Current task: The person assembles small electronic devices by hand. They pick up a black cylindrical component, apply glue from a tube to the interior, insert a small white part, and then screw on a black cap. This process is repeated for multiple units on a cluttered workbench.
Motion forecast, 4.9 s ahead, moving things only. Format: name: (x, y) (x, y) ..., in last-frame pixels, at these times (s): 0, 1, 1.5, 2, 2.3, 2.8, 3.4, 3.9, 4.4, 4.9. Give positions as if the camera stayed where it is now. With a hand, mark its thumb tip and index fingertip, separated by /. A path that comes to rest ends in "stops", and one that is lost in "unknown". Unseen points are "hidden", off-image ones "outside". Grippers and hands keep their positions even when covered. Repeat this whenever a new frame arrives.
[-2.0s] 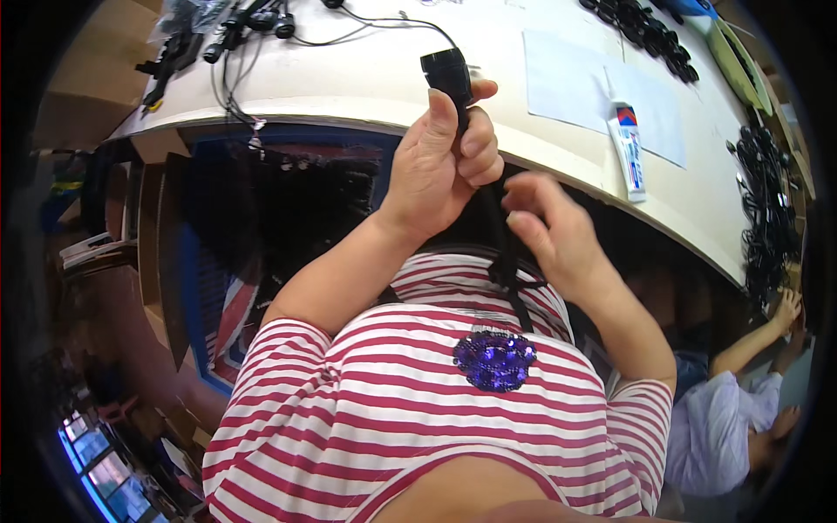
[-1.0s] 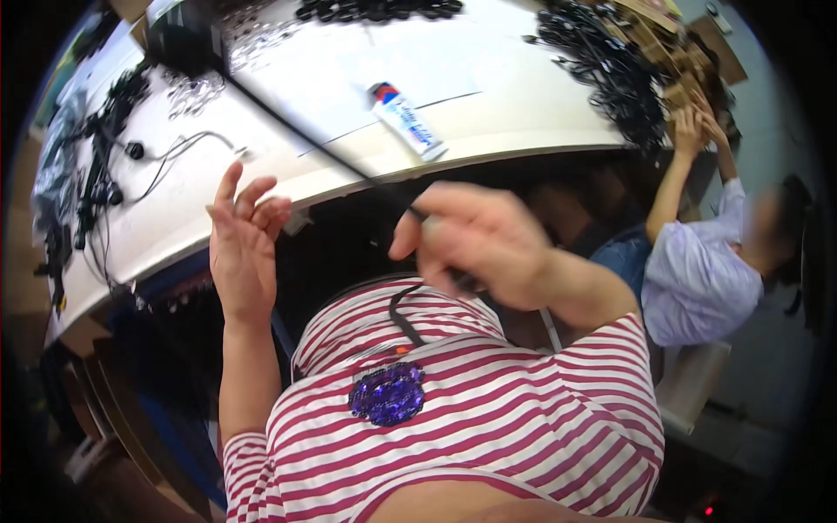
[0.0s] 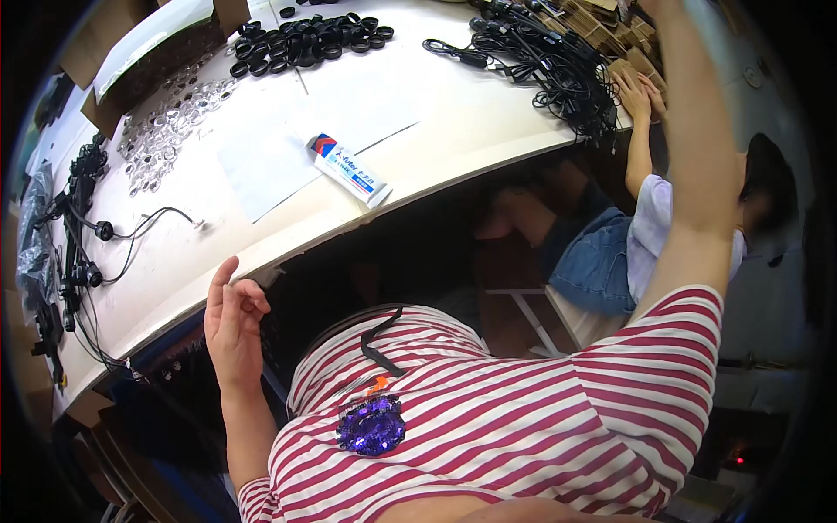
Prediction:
black gooseneck clip lamp with cord: hidden (59, 286) (70, 268) (35, 259) (35, 270) (24, 290) (47, 287) (26, 327) (38, 308) (45, 310)
black gooseneck clip lamp with cord: (84, 221) (84, 221) (84, 221) (84, 221) (84, 221) (78, 227) (42, 182) (48, 186) (74, 167) (152, 260)
left hand: (228, 286)/(236, 257) (103, 270)/(104, 257) (81, 244)/(77, 235) (39, 262)/(40, 252) (41, 278)/(42, 265) (36, 309)/(35, 286) (64, 319)/(62, 295) (42, 346)/(37, 325) (58, 331)/(53, 307) (66, 335)/(61, 313)
right hand: outside (195, 239)/(181, 237) (202, 241)/(188, 247) (204, 239)/(193, 245) (166, 244)/(157, 238) (105, 253)/(103, 224) (57, 179)/(68, 164) (85, 171)/(91, 160) (113, 173)/(120, 168) (209, 248)/(200, 235)

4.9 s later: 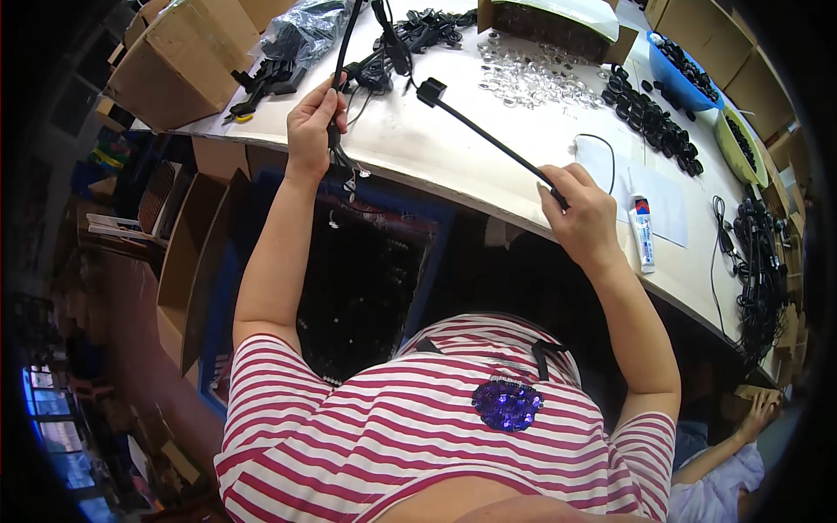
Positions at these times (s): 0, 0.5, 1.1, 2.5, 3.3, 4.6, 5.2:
black gooseneck clip lamp with cord: (343, 55) (371, 73) (365, 74) hidden hidden hidden hidden
black gooseneck clip lamp with cord: (497, 144) (500, 65) (479, 122) (561, 279) (541, 213) (656, 351) (583, 335)
left hand: (333, 91)/(343, 76) (360, 109)/(365, 97) (353, 70)/(349, 61) (454, 129)/(526, 108) (463, 112)/(519, 100) (637, 348)/(627, 309) (562, 337)/(572, 310)
right hand: (546, 187)/(546, 173) (550, 127)/(536, 121) (555, 171)/(560, 157) (580, 318)/(567, 315) (570, 314)/(571, 303) (641, 314)/(645, 297) (576, 303)/(567, 297)

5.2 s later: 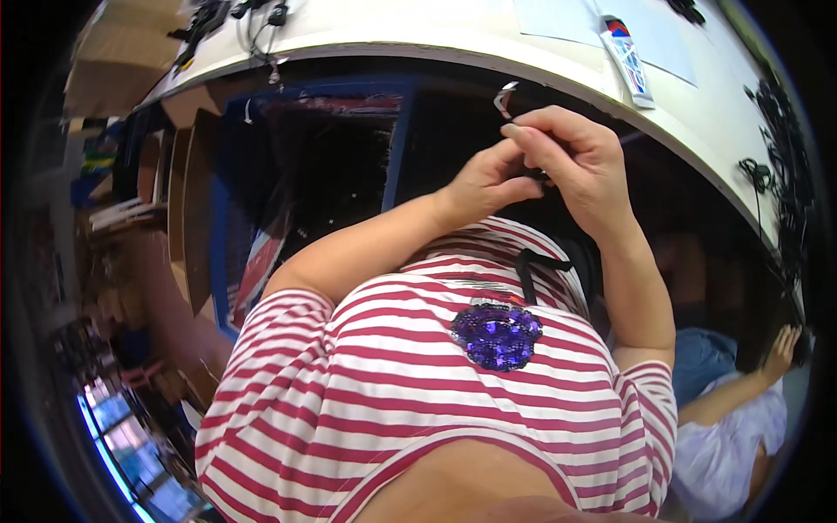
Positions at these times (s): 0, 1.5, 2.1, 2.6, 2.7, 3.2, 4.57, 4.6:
black gooseneck clip lamp with cord: (539, 173) (527, 159) (529, 165) (521, 152) (519, 140) (519, 124) (507, 113) (507, 113)
left hand: (539, 194)/(548, 159) (495, 155)/(489, 149) (499, 162)/(496, 160) (502, 135)/(508, 139) (498, 125)/(506, 130) (497, 108)/(510, 113) (493, 105)/(502, 118) (491, 104)/(501, 117)
right hand: (530, 133)/(519, 128) (521, 155)/(529, 159) (526, 160)/(531, 164) (530, 143)/(526, 147) (536, 135)/(530, 133) (531, 141)/(525, 123) (529, 133)/(515, 112) (529, 132)/(512, 113)

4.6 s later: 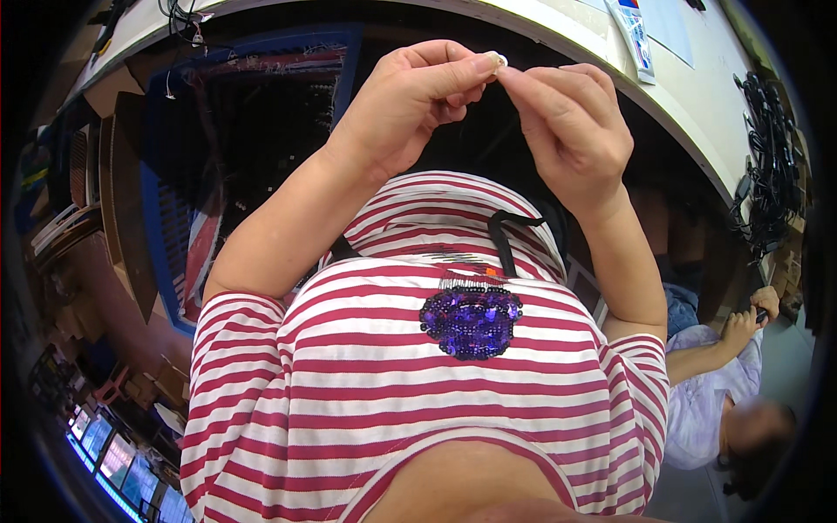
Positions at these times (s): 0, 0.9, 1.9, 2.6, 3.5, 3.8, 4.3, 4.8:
black gooseneck clip lamp with cord: (500, 72) (504, 89) (498, 10) (518, 46) (536, 47) (525, 44) (520, 63) (526, 63)
white glue tube: (634, 37) (634, 37) (599, 46) (587, 98) (616, 111) (702, 174) (688, 143) (660, 167)
left hand: (482, 60)/(491, 76) (521, 110)/(521, 63) (562, 26)/(553, 14) (575, 88)/(566, 66) (593, 103)/(580, 72) (566, 99)/(579, 69) (545, 101)/(566, 83) (545, 103)/(566, 83)
right hand: (521, 95)/(510, 74) (572, 51)/(559, 39) (611, 27)/(605, 31) (572, 72)/(573, 76) (599, 78)/(602, 94) (666, 112)/(649, 148) (637, 69)/(649, 124) (602, 79)/(601, 126)

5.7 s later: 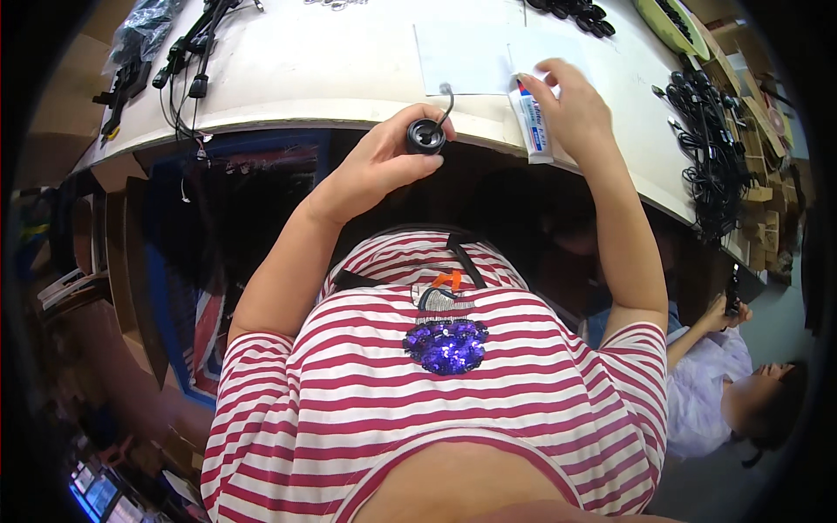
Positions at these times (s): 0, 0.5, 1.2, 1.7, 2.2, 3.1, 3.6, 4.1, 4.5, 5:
black gooseneck clip lamp with cord: (425, 137) (441, 139) (432, 142) (376, 119) (365, 128) (321, 124) (276, 117) (323, 113) (347, 104) (393, 109)
small clear lens: hidden hidden hidden hidden hidden hidden outside (391, 50) (385, 42) (389, 97)
left hand: (448, 162)/(450, 136) (467, 157)/(472, 91) (459, 157)/(467, 88) (400, 147)/(406, 93) (384, 165)/(388, 109) (328, 145)/(349, 102) (250, 131)/(311, 84) (312, 130)/(354, 101) (355, 116)/(377, 106) (403, 126)/(413, 116)
right hand: (530, 80)/(541, 89) (421, 224)/(411, 202) (423, 213)/(425, 215) (457, 155)/(429, 147) (429, 106)/(377, 115) outside outside (391, 58)/(400, 45) (382, 48)/(392, 41) (396, 107)/(385, 84)

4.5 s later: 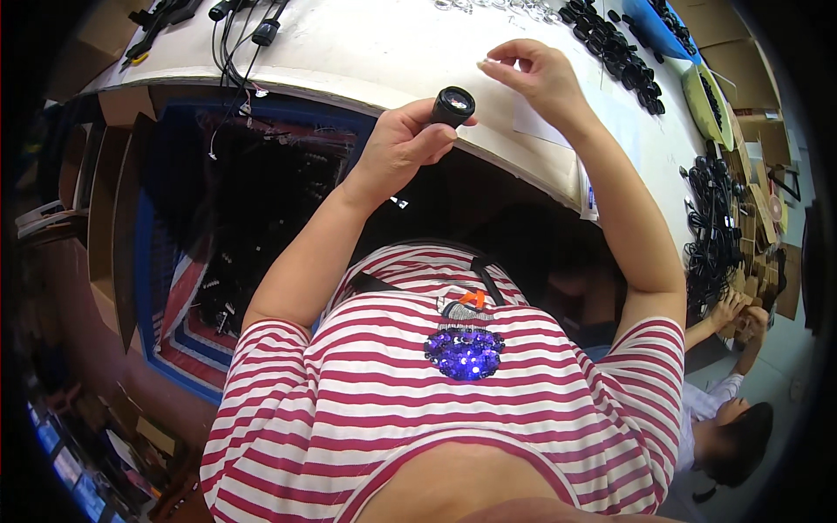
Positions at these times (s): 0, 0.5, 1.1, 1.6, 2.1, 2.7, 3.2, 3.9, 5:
black gooseneck clip lamp with cord: (449, 112) (487, 133) (488, 136) (512, 154) (523, 174) (539, 194) (541, 173) (450, 206) (452, 175)
small clear lens: (487, 61) (507, 127) (492, 128) (525, 151) hidden hidden (551, 165) (457, 190) (445, 156)
black ring cap: hidden hidden (652, 107) (604, 125) (558, 178) (572, 202) (551, 166) (455, 195) (447, 163)
left hand: (458, 129)/(473, 124) (494, 154)/(501, 145) (499, 159)/(498, 145) (509, 178)/(521, 162) (529, 200)/(530, 188) (538, 219)/(545, 201) (546, 192)/(544, 185) (454, 242)/(470, 205) (448, 226)/(476, 166)
right hand: (485, 67)/(491, 62) (513, 141)/(505, 112) (644, 113)/(649, 110) (604, 140)/(608, 116) (554, 196)/(563, 151) (561, 226)/(583, 183) (563, 197)/(567, 195) (606, 174)/(595, 178) (668, 138)/(662, 143)

